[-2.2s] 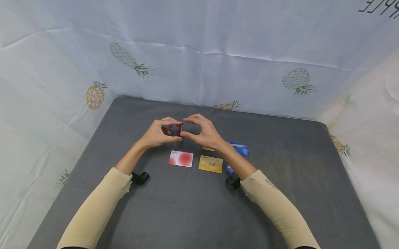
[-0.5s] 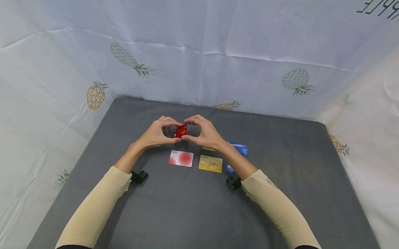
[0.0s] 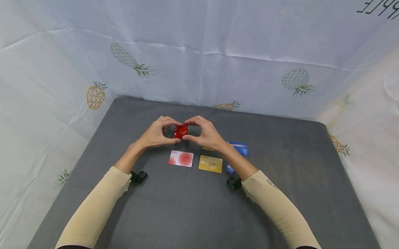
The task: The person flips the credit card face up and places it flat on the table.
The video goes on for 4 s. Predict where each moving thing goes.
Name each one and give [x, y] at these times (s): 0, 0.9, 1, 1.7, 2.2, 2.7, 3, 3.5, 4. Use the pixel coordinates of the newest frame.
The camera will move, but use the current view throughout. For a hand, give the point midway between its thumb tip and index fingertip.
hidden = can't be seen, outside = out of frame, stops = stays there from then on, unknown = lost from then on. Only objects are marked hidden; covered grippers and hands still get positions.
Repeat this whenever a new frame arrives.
red VIP card: [181, 131] [182, 133] [182, 133] [183, 136] [182, 138] [183, 139] [184, 139] [187, 140] [190, 141]
right hand: [184, 131] [186, 132] [187, 133] [188, 137] [188, 140] stops

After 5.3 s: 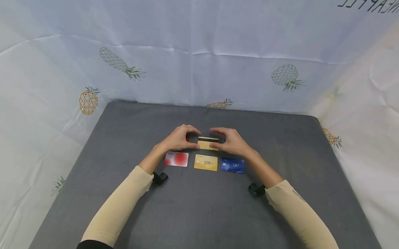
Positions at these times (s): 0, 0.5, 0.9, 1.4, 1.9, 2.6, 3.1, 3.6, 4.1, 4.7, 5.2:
gold credit card: [208, 143] [208, 143] [208, 142] [208, 141] [208, 141] [209, 136] [209, 135] [209, 136] [208, 134] stops
left hand: [199, 141] [201, 144] [200, 143] [200, 143] [200, 143] [196, 137] [197, 136] [199, 136] [200, 135] stops
right hand: [210, 138] [216, 143] [217, 144] [216, 144] [216, 144] [217, 138] [217, 138] [212, 139] stops

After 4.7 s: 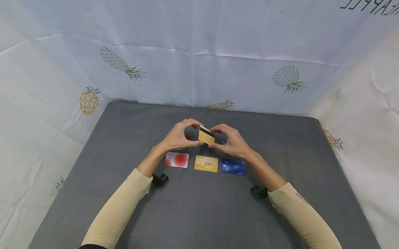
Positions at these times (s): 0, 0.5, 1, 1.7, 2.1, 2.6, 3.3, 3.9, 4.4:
right hand: [210, 139] [210, 140] [208, 139] [211, 132] [208, 129] [206, 132] [208, 130] stops

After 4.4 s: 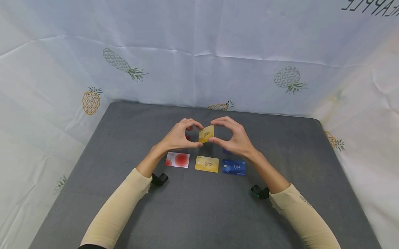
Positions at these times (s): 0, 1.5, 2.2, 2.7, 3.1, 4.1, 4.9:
gold credit card: [206, 133] [206, 139] [207, 143] [207, 144] [208, 144] [209, 145] [217, 144]
left hand: [202, 137] [199, 141] [201, 145] [202, 146] stops
right hand: [210, 133] [214, 140] [214, 145] [213, 147] [214, 147] [214, 148] [221, 145]

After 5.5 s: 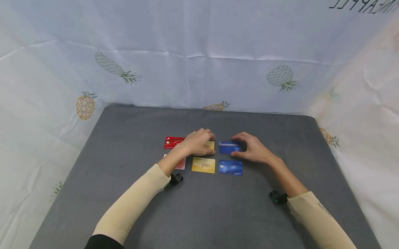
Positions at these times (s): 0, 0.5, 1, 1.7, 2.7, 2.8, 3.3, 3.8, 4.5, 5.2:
blue credit card: [229, 147] [229, 147] [229, 149] [229, 147] [227, 143] [227, 143] [227, 143] [228, 140] [225, 142] [224, 139]
left hand: [215, 147] [223, 148] [223, 149] [223, 148] [221, 144] [221, 143] [222, 142] [224, 140] stops

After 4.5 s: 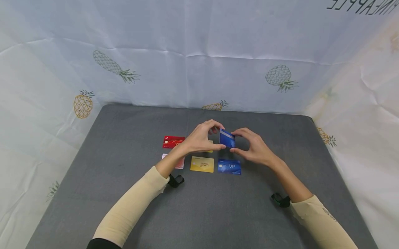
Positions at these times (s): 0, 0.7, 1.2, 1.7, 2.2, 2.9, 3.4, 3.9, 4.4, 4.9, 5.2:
right hand: [232, 143] [230, 143] [236, 136] [235, 134] [230, 136] [232, 136] stops

